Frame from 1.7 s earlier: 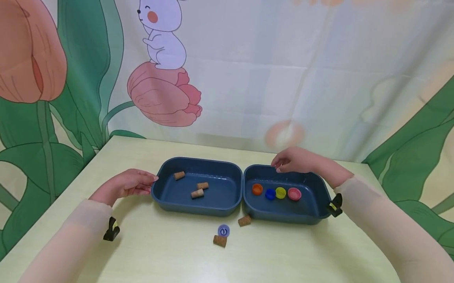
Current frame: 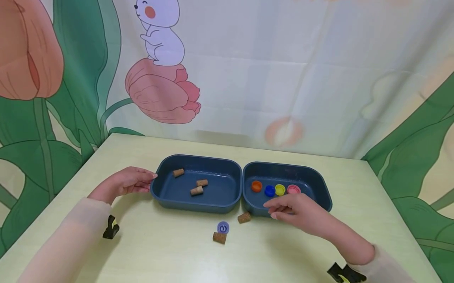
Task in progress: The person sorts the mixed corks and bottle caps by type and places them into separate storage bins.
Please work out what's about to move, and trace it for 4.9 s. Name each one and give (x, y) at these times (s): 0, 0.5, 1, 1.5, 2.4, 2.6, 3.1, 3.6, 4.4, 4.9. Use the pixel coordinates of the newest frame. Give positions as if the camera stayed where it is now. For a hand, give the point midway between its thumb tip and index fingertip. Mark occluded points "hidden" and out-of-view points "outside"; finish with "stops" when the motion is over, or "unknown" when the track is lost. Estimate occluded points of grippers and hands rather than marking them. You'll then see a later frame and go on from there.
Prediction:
brown cork: (244, 218) (244, 218) (244, 218) (243, 218) (242, 221) (242, 220) (246, 224) (256, 226) (265, 203) (266, 174)
right hand: (258, 205) (248, 214) (242, 212) (240, 212) (239, 213) (240, 214) (242, 218) (252, 218) (260, 198) (260, 172)

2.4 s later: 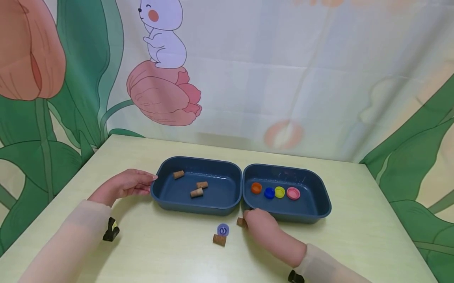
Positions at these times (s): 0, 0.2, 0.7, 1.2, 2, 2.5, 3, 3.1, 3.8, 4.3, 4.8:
brown cork: (242, 222) (242, 222) (246, 226) (256, 228) (266, 205) (266, 176) (265, 163) (265, 159) (252, 138) (234, 128) (214, 128)
right hand: (239, 215) (240, 216) (242, 220) (252, 220) (260, 200) (260, 174) (260, 161) (260, 158) (249, 138) (232, 129) (215, 129)

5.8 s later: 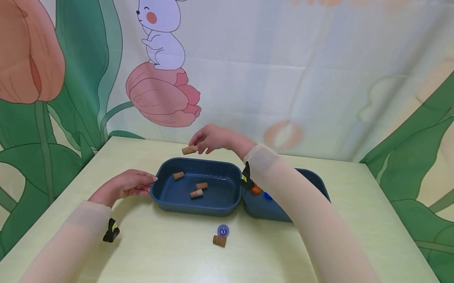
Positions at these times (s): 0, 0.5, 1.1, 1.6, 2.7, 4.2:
brown cork: (189, 150) (185, 160) (186, 171) (189, 176) (190, 182) (191, 184)
right hand: (191, 147) (187, 156) (187, 165) (190, 169) (190, 174) (197, 161)

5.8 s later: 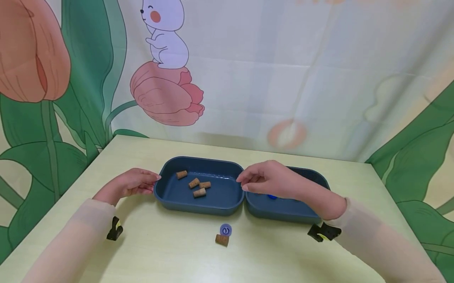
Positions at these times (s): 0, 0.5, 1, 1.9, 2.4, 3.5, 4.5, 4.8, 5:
brown cork: (222, 240) (222, 240) (222, 240) (222, 239) (222, 240) (237, 219) (238, 192) (237, 186) (237, 181)
right hand: (235, 182) (232, 207) (226, 228) (222, 232) (222, 229) (235, 211) (237, 186) (236, 180) (235, 176)

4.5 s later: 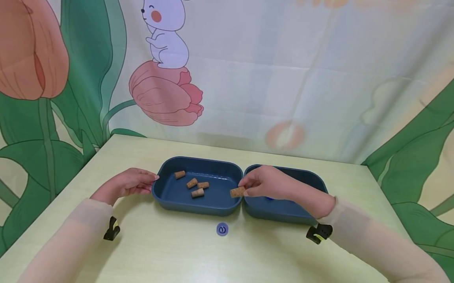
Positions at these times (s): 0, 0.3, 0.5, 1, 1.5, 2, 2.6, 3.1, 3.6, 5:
brown cork: (237, 193) (236, 186) (235, 181) (230, 169) (220, 159) (207, 148) (187, 152) (183, 161) (185, 170) (189, 178)
right hand: (236, 186) (234, 180) (233, 176) (229, 165) (221, 156) (209, 147) (191, 149) (186, 156) (187, 164) (190, 170)

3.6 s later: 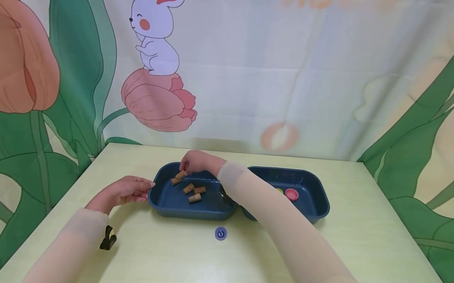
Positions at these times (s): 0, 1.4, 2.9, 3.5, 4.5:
brown cork: (181, 175) (185, 183) stops
right hand: (183, 169) (186, 175) (191, 152) (199, 152) (231, 203)

